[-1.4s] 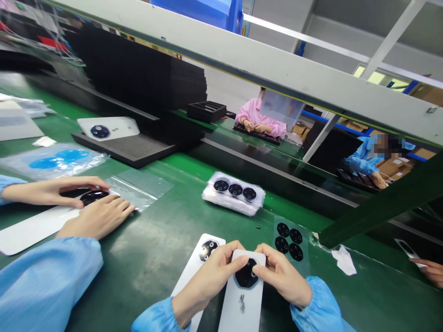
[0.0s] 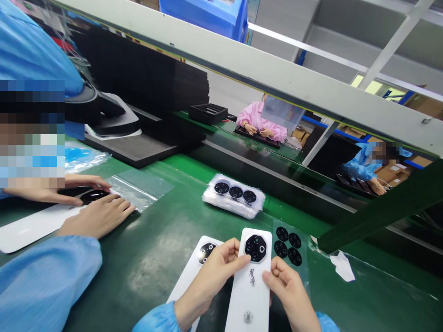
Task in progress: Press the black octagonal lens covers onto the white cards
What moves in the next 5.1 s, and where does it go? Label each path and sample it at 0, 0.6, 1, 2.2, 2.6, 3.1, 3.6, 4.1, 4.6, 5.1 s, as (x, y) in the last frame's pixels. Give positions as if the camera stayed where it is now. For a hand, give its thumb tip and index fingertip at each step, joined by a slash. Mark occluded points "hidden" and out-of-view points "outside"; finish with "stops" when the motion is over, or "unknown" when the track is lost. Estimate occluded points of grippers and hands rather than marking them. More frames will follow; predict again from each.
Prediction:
white card with black octagonal lens cover: (251, 281) (247, 283) (249, 295) (292, 204) (299, 207) stops
white card with octagonal camera frame: (192, 272) (192, 272) (192, 272) (192, 272) (214, 297) (226, 305) (241, 282) (242, 268) stops
left hand: (254, 257)/(245, 258) (249, 251)/(242, 257) (243, 243)/(238, 256) unknown
right hand: (264, 271)/(263, 278) (263, 279)/(260, 283) (265, 297)/(259, 296) (298, 206)/(297, 204) (254, 258)/(249, 253) (251, 255)/(251, 259) (260, 237)/(255, 240) stops

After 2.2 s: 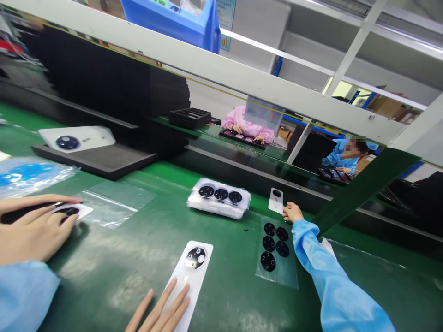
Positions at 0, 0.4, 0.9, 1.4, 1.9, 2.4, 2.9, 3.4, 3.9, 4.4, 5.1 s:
white card with octagonal camera frame: (186, 286) (203, 296) (215, 302) (228, 279) (229, 271) (230, 272) (230, 272) (229, 273) (209, 264) (218, 265) (227, 270)
right hand: (283, 201)/(284, 200) (242, 256)/(238, 252) (240, 254)/(239, 258) (244, 234)/(241, 237) (244, 233)/(243, 236) (244, 234)/(243, 238) (244, 233)/(243, 238) (243, 234)/(243, 239) (246, 228)/(244, 230) (243, 239)/(245, 239) (246, 254)/(237, 256)

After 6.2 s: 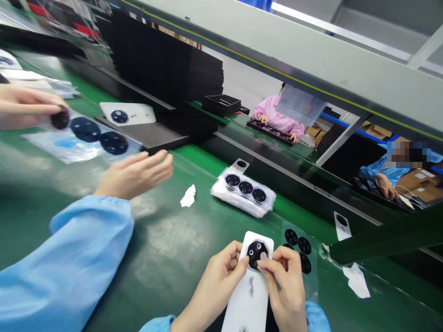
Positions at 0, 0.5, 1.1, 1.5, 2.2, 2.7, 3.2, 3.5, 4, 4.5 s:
white card with octagonal camera frame: (251, 283) (250, 284) (252, 286) (252, 290) (251, 290) (250, 290) (249, 292) (244, 296) stops
left hand: (254, 255)/(251, 262) (254, 255)/(250, 262) (256, 257)/(252, 263) (256, 262)/(251, 269) (257, 261)/(252, 267) (256, 261)/(252, 267) (252, 261)/(251, 268) (248, 266)/(245, 273) stops
right hand: (269, 267)/(260, 266) (269, 267)/(261, 266) (269, 260)/(261, 263) (268, 259)/(259, 259) (268, 259)/(258, 261) (267, 257)/(257, 259) (300, 233)/(291, 237) (270, 233)/(270, 240) (268, 231)/(268, 237) (271, 234)/(268, 228)

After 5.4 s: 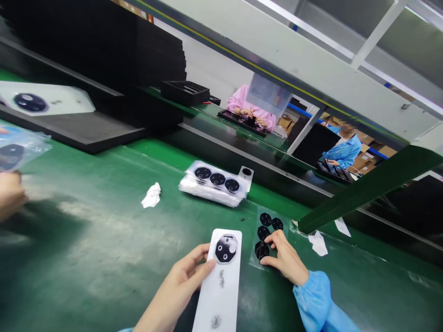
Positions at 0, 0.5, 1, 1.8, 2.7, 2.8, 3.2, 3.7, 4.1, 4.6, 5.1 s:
white card with octagonal camera frame: (221, 279) (219, 281) (221, 282) (224, 287) (223, 287) (223, 287) (223, 288) (220, 289) (217, 292) (214, 294) (213, 291)
black octagonal lens cover: (262, 250) (262, 251) (262, 252) (240, 261) (230, 256) (229, 256) (229, 256) (227, 258) (225, 259) (223, 260) (219, 258)
left hand: (221, 259)/(222, 249) (220, 264)/(223, 250) (220, 262)/(224, 248) (223, 264)/(231, 255) (223, 263)/(231, 251) (223, 265)/(231, 252) (223, 265)/(232, 253) (217, 256)/(225, 240) stops
right hand: (265, 259)/(266, 246) (266, 258)/(268, 246) (267, 262)/(263, 244) (248, 270)/(244, 249) (238, 266)/(232, 247) (238, 266)/(232, 247) (239, 266)/(233, 247) (235, 267)/(228, 256) (235, 270)/(225, 254) (235, 269)/(222, 252) (233, 268)/(223, 246)

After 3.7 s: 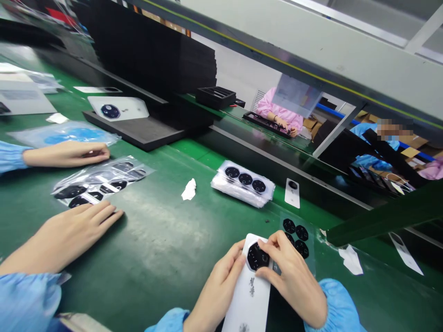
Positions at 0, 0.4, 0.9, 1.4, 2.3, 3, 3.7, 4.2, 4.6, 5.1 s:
white card with octagonal camera frame: (251, 286) (248, 288) (246, 289) (245, 287) (244, 286) (245, 290) (244, 287) (241, 291) stops
black octagonal lens cover: (258, 256) (256, 258) (255, 258) (253, 255) (251, 254) (254, 259) (253, 256) (250, 261) (255, 266) (255, 263)
left hand: (248, 253)/(254, 239) (249, 253)/(255, 242) (251, 253)/(255, 240) (250, 250)/(253, 239) (248, 248)/(252, 240) (253, 252)/(255, 245) (251, 249)/(254, 247) (258, 240)/(251, 255) (262, 248)/(253, 258) (262, 246)/(250, 257)
right hand: (264, 267)/(257, 255) (263, 270)/(254, 252) (263, 269)/(252, 250) (262, 267)/(254, 245) (278, 251)/(274, 238) (263, 255)/(266, 267) (258, 264)/(258, 263) (253, 272)/(260, 285) (262, 256)/(264, 264) (267, 260)/(263, 260)

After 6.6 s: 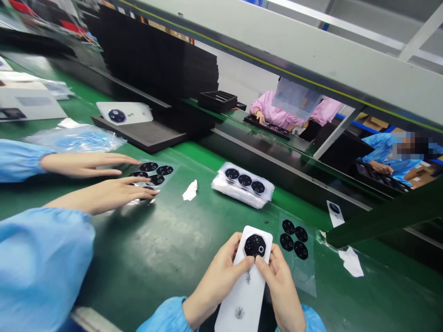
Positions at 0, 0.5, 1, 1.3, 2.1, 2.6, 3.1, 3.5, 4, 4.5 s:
white card with octagonal camera frame: (246, 277) (251, 281) (251, 283) (255, 283) (258, 282) (248, 282) (248, 282) (248, 258) (248, 250) (247, 252)
black octagonal lens cover: (255, 246) (255, 249) (256, 251) (256, 251) (256, 252) (255, 252) (254, 252) (254, 231) stops
left hand: (260, 257)/(255, 248) (256, 253)/(255, 248) (252, 247)/(249, 256) (252, 245)/(246, 257) (253, 245)/(247, 258) (251, 244)/(248, 254) (251, 244)/(247, 254) (250, 223)/(249, 233) (248, 219)/(247, 229) (246, 220)/(246, 230)
right hand: (258, 255)/(257, 250) (262, 254)/(260, 243) (265, 247)/(262, 251) (264, 248)/(263, 242) (263, 248)/(263, 241) (268, 249)/(268, 234) (267, 248)/(267, 234) (266, 227)/(269, 214) (261, 220)/(264, 210) (263, 222)/(266, 211)

